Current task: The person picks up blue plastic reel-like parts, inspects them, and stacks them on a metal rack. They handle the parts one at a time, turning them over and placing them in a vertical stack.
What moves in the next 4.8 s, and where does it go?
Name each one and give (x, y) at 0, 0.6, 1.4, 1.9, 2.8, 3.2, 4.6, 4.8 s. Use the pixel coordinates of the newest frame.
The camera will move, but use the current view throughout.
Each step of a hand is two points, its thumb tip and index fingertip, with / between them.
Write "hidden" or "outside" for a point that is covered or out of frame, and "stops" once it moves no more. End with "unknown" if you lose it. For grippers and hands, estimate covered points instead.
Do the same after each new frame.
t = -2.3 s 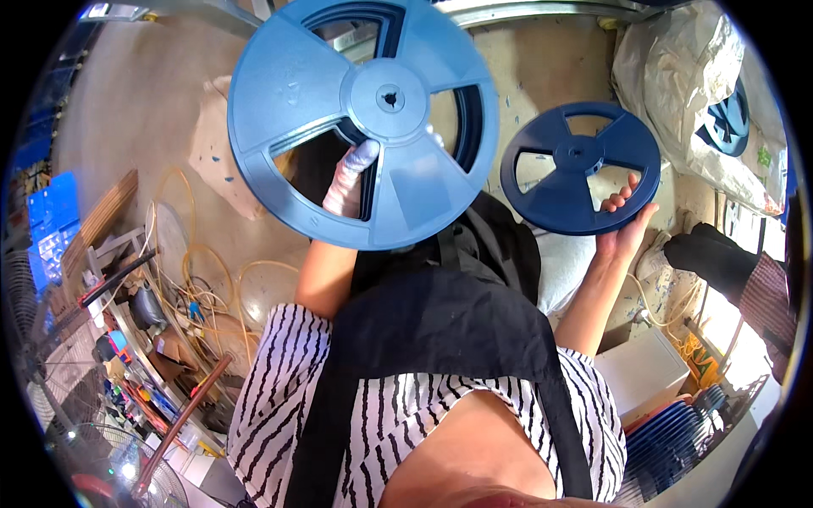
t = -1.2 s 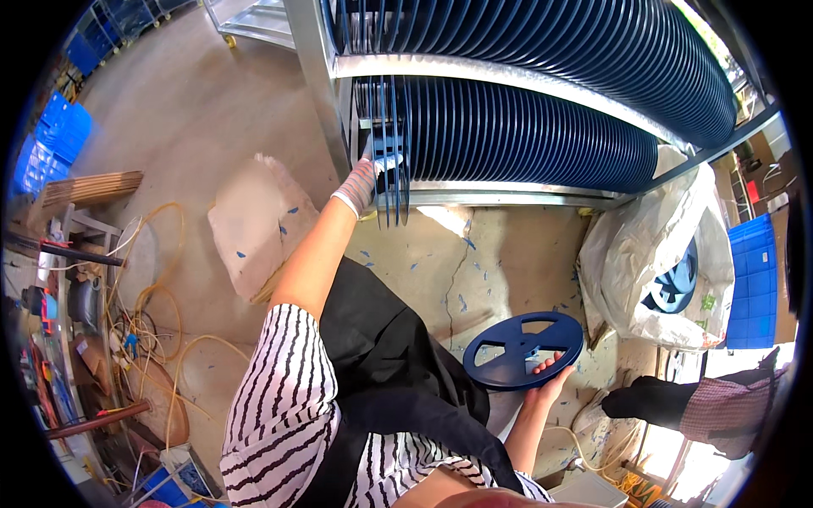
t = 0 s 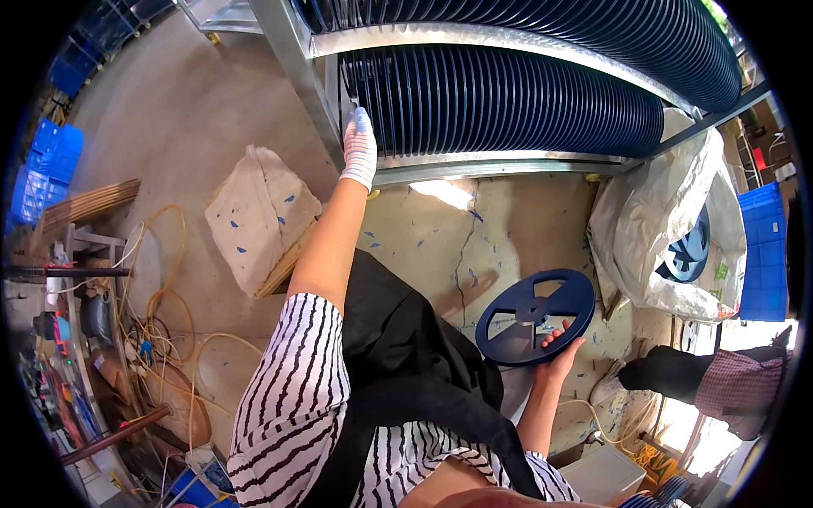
blue plastic reel: (533, 312) (510, 266) (466, 213) (465, 238) (386, 215) (358, 229) (366, 105) (361, 105)
left hand: (364, 106)/(362, 108) (362, 101)/(368, 106) (300, 230)/(309, 202) (442, 265)/(456, 238) (358, 240)/(417, 223) (360, 259)/(374, 233) (364, 85)/(364, 87) (365, 93)/(356, 91)
right hand: (587, 338)/(568, 323) (589, 318)/(565, 306) (555, 265)/(534, 254) (521, 308)/(479, 264) (553, 300)/(539, 288) (531, 304)/(521, 296) (502, 322)/(496, 318) (499, 323)/(494, 319)

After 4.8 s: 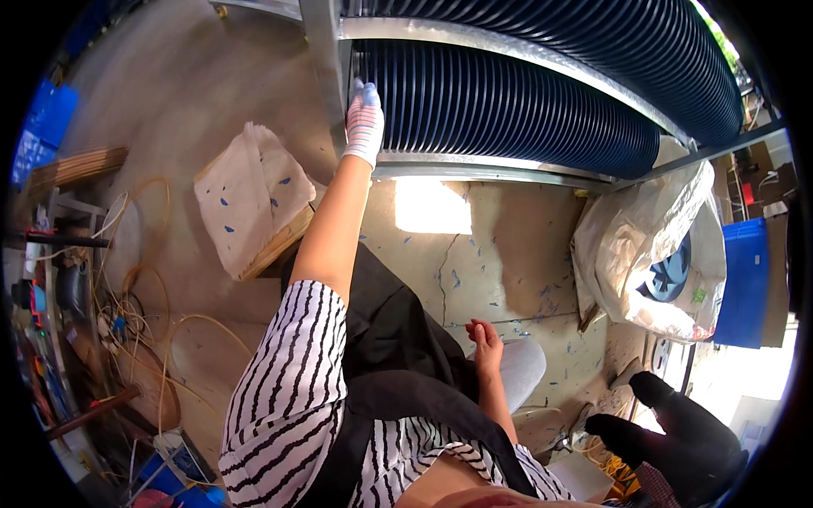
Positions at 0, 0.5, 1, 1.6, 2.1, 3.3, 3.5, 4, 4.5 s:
blue plastic reel: hidden hidden outside outside outside (638, 439) (638, 428) (718, 462) hidden
blue plastic reel: hidden hidden hidden outside outside (660, 485) (667, 480) (689, 486) (666, 480)
left hand: (373, 84)/(362, 81) (360, 279)/(374, 253) (362, 351)/(386, 338) (401, 434)/(428, 407) (433, 482)/(452, 454) (612, 506)/(680, 289) unknown
right hand: (479, 325)/(474, 320) (516, 388)/(519, 368) (464, 433)/(467, 419) outside outside unknown

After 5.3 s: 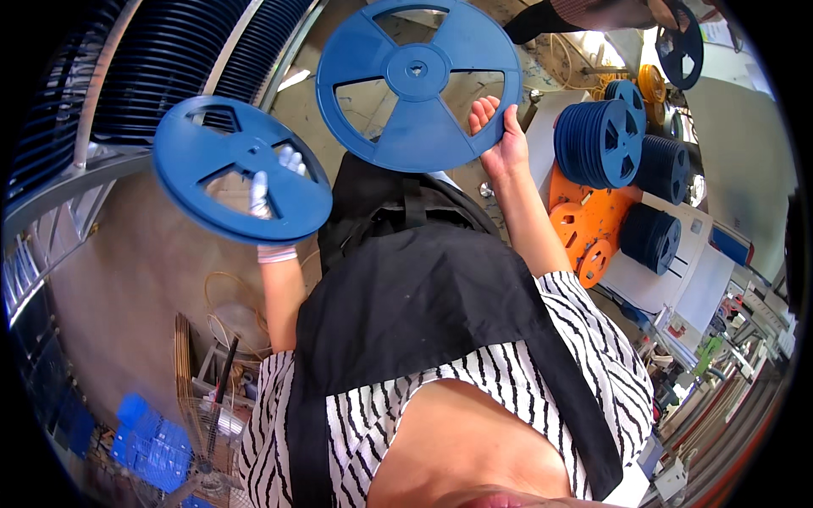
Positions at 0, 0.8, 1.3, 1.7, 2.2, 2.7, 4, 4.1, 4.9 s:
blue plastic reel: (249, 155) (301, 157) (280, 150) (254, 138) (239, 134) (232, 137) (254, 139) (254, 137) (278, 109)
blue plastic reel: (417, 71) (303, 141) (277, 138) (254, 129) (235, 127) (216, 134) (216, 134) (216, 134) hidden
left hand: (261, 171)/(281, 149) (330, 151)/(325, 142) (305, 146)/(299, 144) (272, 134)/(256, 135) (243, 130)/(235, 126) (238, 137)/(236, 126) (260, 141)/(258, 133) (261, 140)/(257, 132) (248, 159)/(244, 154)
right hand: (516, 107)/(490, 100) (346, 91)/(341, 90) (233, 120)/(213, 127) (228, 118)/(212, 124) (242, 115)/(222, 109) (240, 134)/(225, 129) (242, 131)/(229, 126) (250, 134)/(236, 128) (289, 104)/(283, 115)

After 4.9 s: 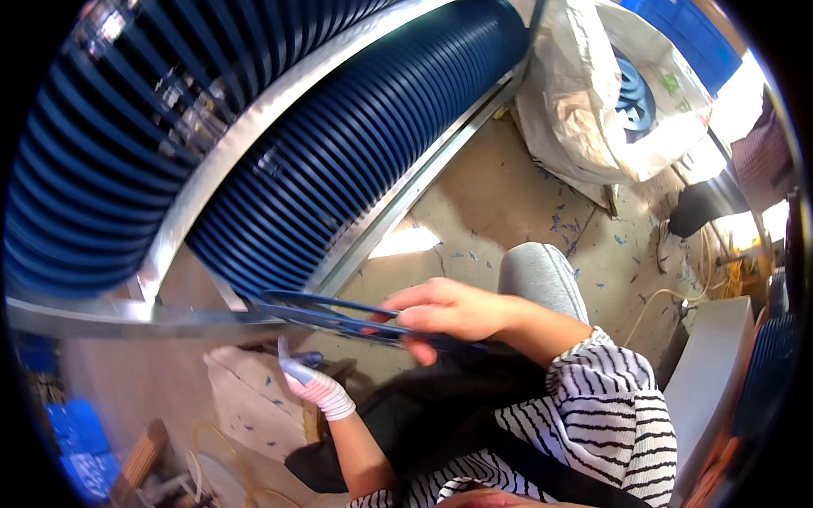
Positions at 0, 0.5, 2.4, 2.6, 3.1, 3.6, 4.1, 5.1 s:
blue plastic reel: (362, 323) (465, 289) (583, 132) stops
left hand: (284, 355)/(285, 336) (432, 301)/(371, 279) (477, 14)/outside (470, 13)/outside (469, 12)/outside (468, 12)/outside (466, 10)/outside (485, 7)/outside
right hand: (395, 317)/(371, 330) (491, 279)/(473, 296) (622, 145)/(602, 145) (623, 148)/(603, 148) (621, 150)/(602, 151) (622, 149)/(603, 149) (621, 148)/(602, 147) (616, 144)/(599, 146)

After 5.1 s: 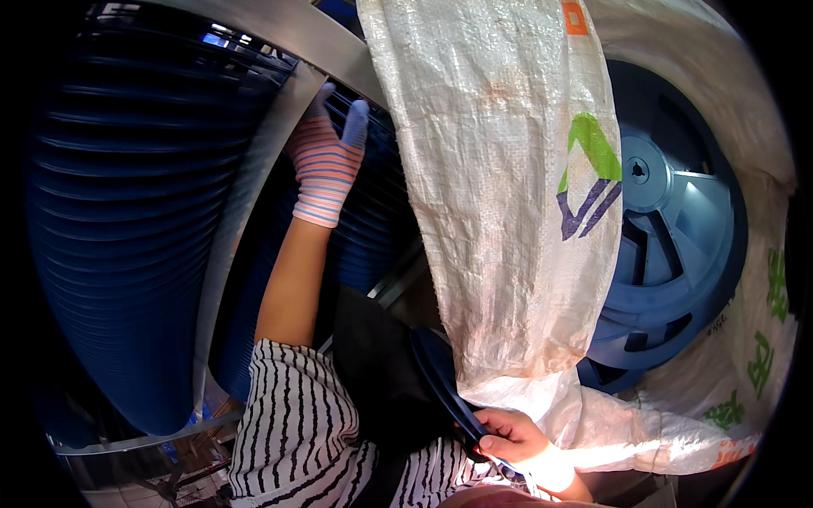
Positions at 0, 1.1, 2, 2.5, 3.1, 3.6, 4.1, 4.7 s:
blue plastic reel: (455, 394) (460, 410) (332, 433) (289, 397) (265, 408) (250, 406) (239, 390) (235, 370)
left hand: (364, 111)/(331, 95) (342, 259)/(313, 223) (243, 332)/(241, 341) (266, 361)/(251, 363) (283, 358)/(273, 351) (328, 358)/(330, 344) (331, 369)/(335, 357) (310, 385)/(311, 374)
right hand: (476, 441)/(459, 425) (484, 439)/(476, 426) outside (270, 440)/(273, 430) (256, 462)/(258, 450) (250, 446)/(257, 431) (247, 406)/(249, 395) (233, 372)/(221, 359)

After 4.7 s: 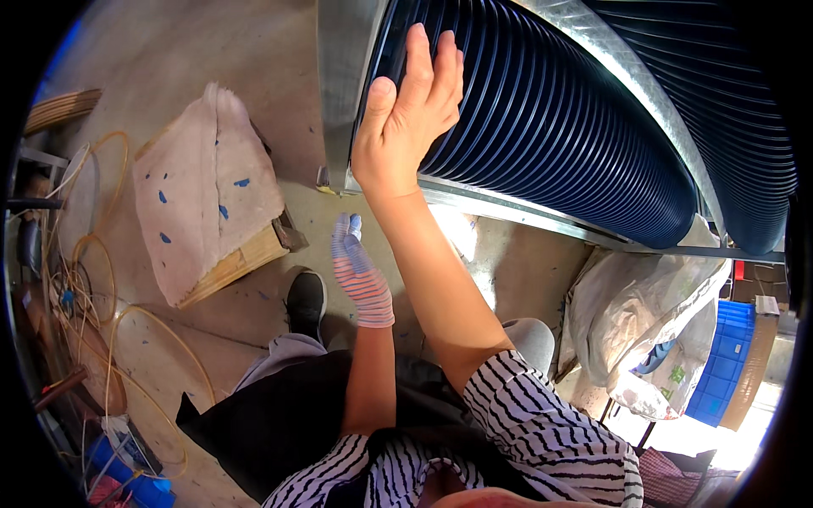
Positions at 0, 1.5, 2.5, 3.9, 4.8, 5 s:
blue plastic reel: (399, 83) (380, 94) (345, 75) hidden hidden hidden
left hand: (348, 237)/(345, 217) (373, 70)/(382, 82) (351, 71)/(361, 83) (545, 156)/(584, 134) (580, 368)/(585, 349) (581, 396)/(580, 382)
right hand: (370, 75)/(420, 32) (390, 59)/(418, 1) (356, 105)/(394, 37) (562, 201)/(601, 206) (629, 234)/(632, 234) (635, 230)/(638, 228)

